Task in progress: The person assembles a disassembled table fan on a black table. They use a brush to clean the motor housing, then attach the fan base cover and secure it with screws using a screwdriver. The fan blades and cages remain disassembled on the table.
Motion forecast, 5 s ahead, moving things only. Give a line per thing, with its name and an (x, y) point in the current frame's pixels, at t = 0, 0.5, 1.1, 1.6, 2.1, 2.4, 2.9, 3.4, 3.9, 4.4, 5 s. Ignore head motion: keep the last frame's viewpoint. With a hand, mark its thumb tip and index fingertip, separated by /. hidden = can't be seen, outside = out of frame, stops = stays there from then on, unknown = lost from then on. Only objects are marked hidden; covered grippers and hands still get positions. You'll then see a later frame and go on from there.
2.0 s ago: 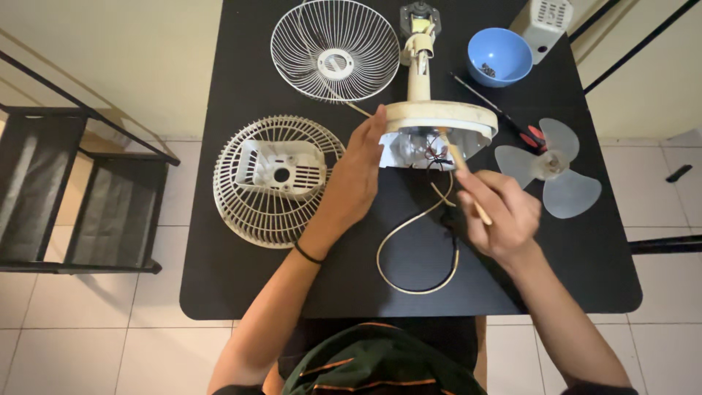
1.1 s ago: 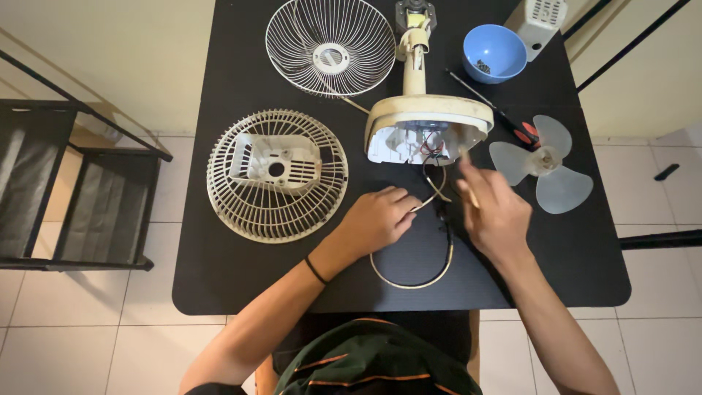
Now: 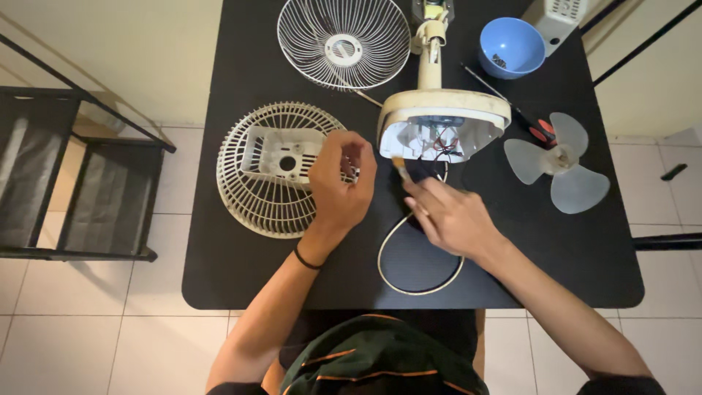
small wooden-handled brush: (415, 191) (418, 166) (426, 169) (517, 210) (563, 243) (558, 237) (563, 216) (568, 223) stops
black base cover with stickers: hidden hidden hidden hidden hidden hidden hidden (530, 263) (530, 263) (501, 248) (502, 276)
translucent three-blade fan propeller: (559, 159) (559, 159) (559, 159) (559, 159) (559, 159) (559, 159) (559, 159) (558, 166) (572, 160) (583, 156) (583, 156)
left hand: (368, 144)/(364, 143) (367, 142)/(360, 129) (376, 152)/(372, 117) (392, 167)/(395, 142) (494, 271)/(492, 239) (523, 266)/(508, 215) (523, 292)/(506, 256) (511, 286)/(507, 245) (507, 283)/(510, 250) (445, 261)/(458, 233) (491, 301)/(487, 260)
right hand: (409, 203)/(408, 185) (417, 186)/(414, 164) (426, 191)/(423, 168) (518, 229)/(515, 217) (558, 262)/(560, 247) (547, 253)/(550, 242) (549, 227)/(553, 214) (545, 194)/(584, 157) (555, 172)/(581, 150) (478, 288)/(506, 237) (529, 327)/(531, 305)

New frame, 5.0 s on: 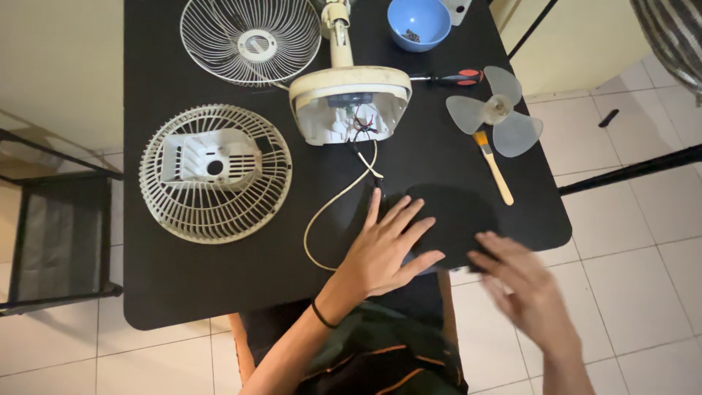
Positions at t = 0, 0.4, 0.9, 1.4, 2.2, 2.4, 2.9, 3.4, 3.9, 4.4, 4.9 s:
cream fan body with base and motor: (349, 87) (349, 87) (349, 87) (349, 87) (349, 87) (349, 87) (349, 87) (342, 64) (323, 7) (323, 9) outside
black base cover with stickers: (444, 228) (458, 173) (385, 140) (376, 165) (423, 218) (410, 198) (425, 146) (397, 108) (405, 49) outside (362, 33)
left hand: (437, 253)/(429, 216) (409, 176)/(405, 153) (336, 151)/(331, 128) (332, 182)/(321, 167) (403, 216)/(400, 163) (390, 202)/(383, 189) (327, 153)/(300, 130) (312, 92)/(295, 65) (290, 43)/(276, 16) (284, 27)/(275, 12) (284, 33)/(281, 4)
right hand: (478, 272)/(476, 251) (501, 159)/(513, 137) (428, 152)/(438, 146) (422, 163)/(426, 150) (438, 191)/(440, 169) (441, 184)/(440, 147) (442, 152)/(444, 142) (417, 111)/(417, 100) (431, 52)/(431, 44) outside (388, 41)/(402, 24)

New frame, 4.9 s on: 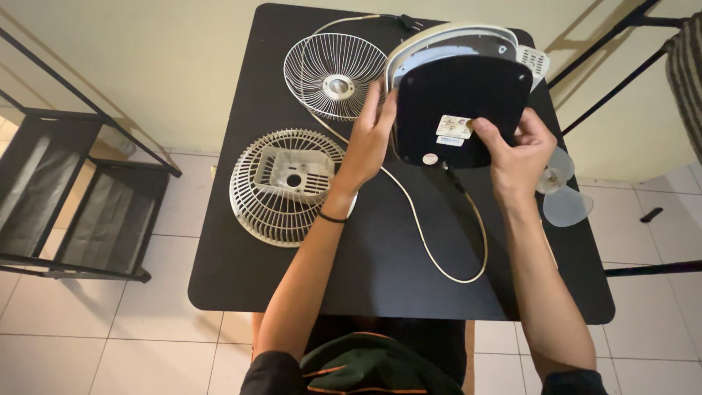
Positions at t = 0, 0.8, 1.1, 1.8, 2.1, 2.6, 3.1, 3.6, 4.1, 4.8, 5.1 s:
cream fan body with base and motor: (448, 79) (448, 88) (446, 90) (444, 94) (446, 95) (439, 92) (443, 96) (440, 91) (435, 90) (432, 91) (420, 86)
black base cover with stickers: (461, 112) (455, 109) (452, 109) (449, 110) (449, 110) (443, 107) (448, 109) (444, 114) (440, 107) (434, 107) (423, 101)
left hand: (392, 97)/(391, 73) (389, 100)/(397, 78) (396, 106)/(390, 73) (421, 119)/(402, 80) (421, 118)/(404, 84) (410, 113)/(398, 88) (411, 112)/(399, 83) (384, 103)/(379, 81) (417, 118)/(398, 91) (404, 115)/(394, 91) (395, 112)/(381, 81)
right hand: (478, 121)/(492, 110) (465, 117)/(504, 103) (461, 118)/(504, 104) (479, 116)/(508, 97) (480, 113)/(510, 95) (478, 121)/(506, 96) (474, 124)/(510, 105) (477, 131)/(502, 118) (475, 115)/(499, 101) (471, 118)/(491, 104) (484, 119)/(500, 93)

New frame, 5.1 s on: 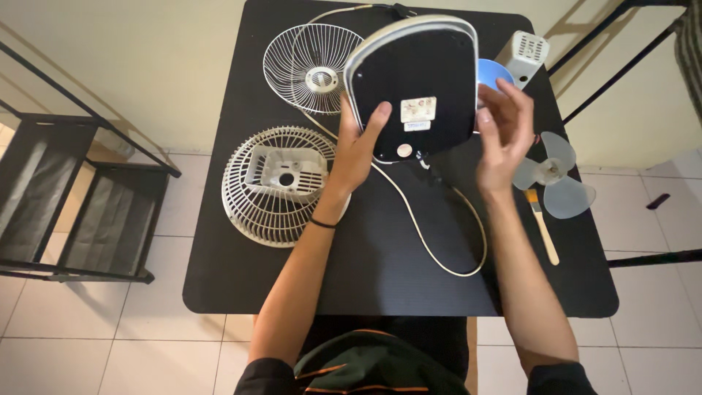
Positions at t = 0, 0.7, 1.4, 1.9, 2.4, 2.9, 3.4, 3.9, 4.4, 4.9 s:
cream fan body with base and motor: (411, 79) (417, 80) (410, 78) (405, 79) (408, 85) (409, 97) (416, 97) (414, 95) (410, 86) (411, 84)
black base cover with stickers: (416, 94) (421, 92) (415, 90) (410, 94) (410, 102) (413, 114) (419, 113) (417, 112) stops
red and black screwdriver: (527, 139) (527, 139) (527, 139) (527, 139) (527, 139) (527, 139) (527, 139) (527, 139) (495, 130) (546, 107)
blue bowl of screws: (494, 79) (494, 79) (494, 79) (494, 79) (494, 75) (512, 116) (445, 218) (442, 212) stops
left hand: (386, 106)/(371, 74) (401, 119)/(378, 74) (398, 120)/(368, 73) (407, 125)/(350, 69) (407, 131)/(359, 82) (410, 142)/(361, 89) (415, 138)/(366, 89) (416, 138)/(398, 92) stops
right hand: (480, 111)/(497, 83) (479, 116)/(497, 80) (470, 121)/(484, 84) (452, 127)/(482, 81) (496, 113)/(506, 87) (509, 155)/(516, 146) (453, 262)/(444, 248) (474, 160)/(496, 124) (509, 143)/(495, 120) (553, 126)/(556, 105)

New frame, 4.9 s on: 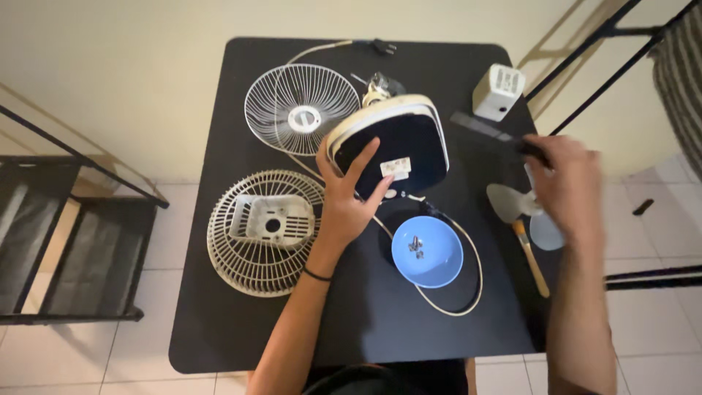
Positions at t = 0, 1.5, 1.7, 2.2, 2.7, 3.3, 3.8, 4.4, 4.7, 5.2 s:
red and black screwdriver: (520, 144) (497, 287) (494, 286) (503, 291) (496, 288) (497, 289) (496, 288) (521, 285) (525, 266) (524, 283)
right hand: (529, 161)/(529, 141) (535, 290)/(550, 298) (533, 288)/(546, 296) (548, 289)/(560, 298) (532, 296)/(549, 301) (536, 292)/(552, 302) (539, 287)/(551, 298) (576, 293)/(581, 298) (575, 281)/(566, 278) (566, 289)/(559, 290)

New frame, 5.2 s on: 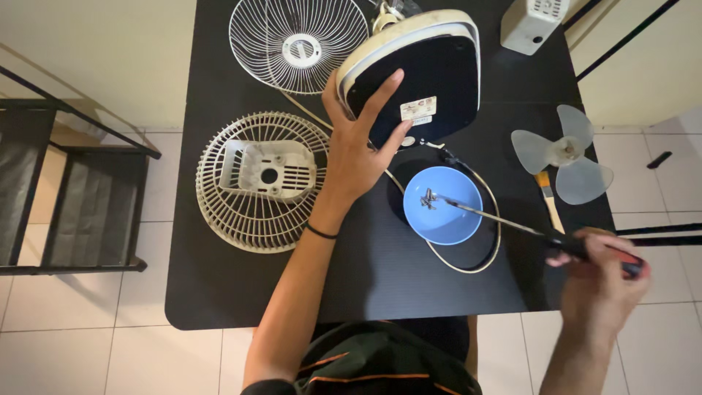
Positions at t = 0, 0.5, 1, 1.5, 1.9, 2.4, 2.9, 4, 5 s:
red and black screwdriver: (548, 238) (588, 257) (576, 221) (502, 184) (495, 173) stops
left hand: (410, 125)/(399, 76) (412, 126)/(402, 79) (411, 125)/(401, 79) (411, 125)/(400, 78) (409, 125)/(392, 77) (411, 129)/(348, 57) (412, 131)/(361, 61) (401, 125)/(344, 57) (403, 126)/(349, 64)
right hand: (593, 245)/(585, 245) (641, 280)/(649, 280) (610, 238)/(623, 246) (495, 201)/(512, 186) (440, 223)/(445, 208) (437, 218)/(439, 205) (484, 106)/(485, 92) (453, 181)/(455, 168) (451, 213)/(440, 199)

